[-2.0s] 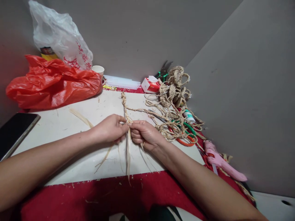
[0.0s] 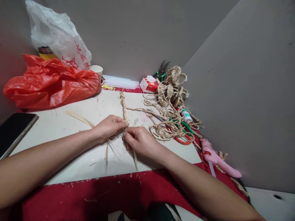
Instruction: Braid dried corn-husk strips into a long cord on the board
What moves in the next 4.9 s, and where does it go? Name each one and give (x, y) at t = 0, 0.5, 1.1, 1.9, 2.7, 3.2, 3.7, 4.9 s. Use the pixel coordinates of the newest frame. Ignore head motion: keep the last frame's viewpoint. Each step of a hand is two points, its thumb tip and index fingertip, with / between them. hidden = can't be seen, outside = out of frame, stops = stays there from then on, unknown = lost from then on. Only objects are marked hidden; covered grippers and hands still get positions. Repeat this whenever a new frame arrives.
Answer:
braided corn-husk cord: (124, 110) (121, 108) (122, 119) (121, 110) (120, 109) (121, 110) (122, 110) (124, 110)
dried corn-husk strip: (81, 118) (81, 118) (77, 106) (129, 174) (124, 178) (153, 127) (129, 174) (128, 174)
left hand: (129, 124)/(121, 130) (130, 127)/(127, 133) (126, 127)/(126, 129) (126, 122)/(124, 129) (126, 121)/(124, 127) (126, 121)/(124, 128) (128, 121)/(125, 129) (130, 121)/(124, 131)
right hand: (126, 138)/(128, 146) (119, 125)/(121, 134) (79, 105)/(80, 106) (121, 143)/(127, 146) (120, 139)/(125, 145) (201, 94)/(195, 103) unknown

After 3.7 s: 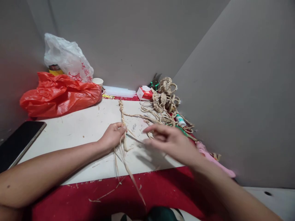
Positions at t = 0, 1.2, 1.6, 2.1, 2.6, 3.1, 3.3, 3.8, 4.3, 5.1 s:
left hand: (128, 126)/(126, 133) (130, 126)/(125, 135) (129, 127)/(129, 134) (129, 127)/(129, 133) (130, 129)/(128, 135) (131, 128)/(128, 134) (131, 128)/(128, 134) (131, 129)/(128, 135) (130, 129)/(124, 137) (132, 131)/(126, 134)

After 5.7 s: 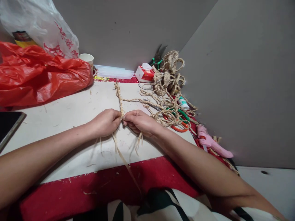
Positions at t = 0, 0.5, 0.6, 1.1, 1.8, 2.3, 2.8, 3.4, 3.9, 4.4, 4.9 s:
left hand: (121, 121)/(120, 127) (124, 127)/(126, 128) (127, 127)/(128, 127) (123, 116)/(124, 121) (124, 118)/(122, 124) (124, 119)/(122, 124) (127, 119)/(121, 123) (128, 121)/(129, 128) (121, 120)/(121, 126) (117, 124)/(110, 129) (113, 146)/(113, 151)
right hand: (123, 119)/(126, 124) (121, 120)/(128, 126) (121, 121)/(126, 125) (123, 117)/(128, 122) (126, 120)/(129, 127) (127, 126)/(132, 135) (126, 131)/(134, 140) (122, 116)/(130, 128) (125, 115)/(134, 123) stops

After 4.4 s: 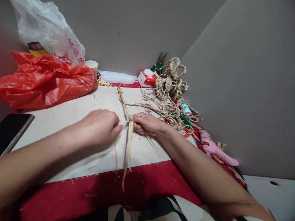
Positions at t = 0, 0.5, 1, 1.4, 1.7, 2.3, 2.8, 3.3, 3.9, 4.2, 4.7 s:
left hand: (119, 127)/(112, 132) (116, 148)/(115, 154) (118, 119)/(116, 119) (119, 118)/(117, 117) (125, 126)/(124, 125) (128, 121)/(126, 125) (126, 123)/(121, 126) (124, 124)/(125, 121) (123, 128)/(131, 110) (125, 133)/(138, 115) (124, 116)/(123, 106)
right hand: (128, 118)/(138, 126) (128, 118)/(138, 127) (129, 117)/(140, 126) (129, 116)/(139, 126) (129, 117)/(138, 126) (128, 118)/(136, 126) (124, 121)/(134, 129) (122, 120)/(127, 126) (123, 120)/(131, 125) (125, 123)/(128, 125) (127, 123)/(126, 122)

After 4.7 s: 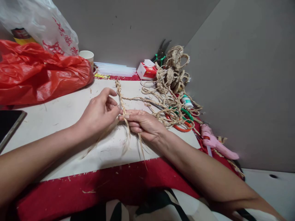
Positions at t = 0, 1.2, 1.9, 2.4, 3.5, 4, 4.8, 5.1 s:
left hand: (121, 111)/(120, 101) (126, 119)/(124, 126) (124, 121)/(121, 126) (125, 120)/(123, 127) (126, 118)/(125, 124) (128, 119)/(124, 126) (128, 119)/(120, 125) (128, 119)/(121, 125)
right hand: (124, 119)/(124, 118) (124, 120)/(124, 112) (130, 121)/(131, 128) (123, 125)/(125, 135) (131, 121)/(135, 129) (126, 127)/(127, 133) (128, 124)/(128, 127) (128, 130)/(128, 133)

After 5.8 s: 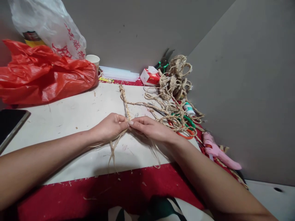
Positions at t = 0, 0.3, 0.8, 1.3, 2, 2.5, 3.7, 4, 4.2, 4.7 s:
braided corn-husk cord: (125, 104) (126, 105) (125, 106) (124, 106) (124, 107) (126, 109) (134, 113) (133, 110) (132, 109) (131, 111)
left hand: (134, 125)/(130, 133) (131, 127)/(128, 133) (123, 135)/(122, 136) (132, 146)/(130, 149) (124, 128)/(125, 136) (135, 128)/(128, 134) (139, 131)/(130, 137) (137, 130)/(131, 134) (136, 131)/(131, 136) (133, 135)/(126, 139)
right hand: (126, 125)/(135, 134) (128, 123)/(136, 130) (127, 124)/(136, 131) (128, 126)/(129, 130) (127, 129)/(128, 134) (130, 128)/(128, 133) (133, 160)/(130, 158) (140, 124)/(142, 132) (126, 126)/(134, 137) (127, 130)/(134, 136)

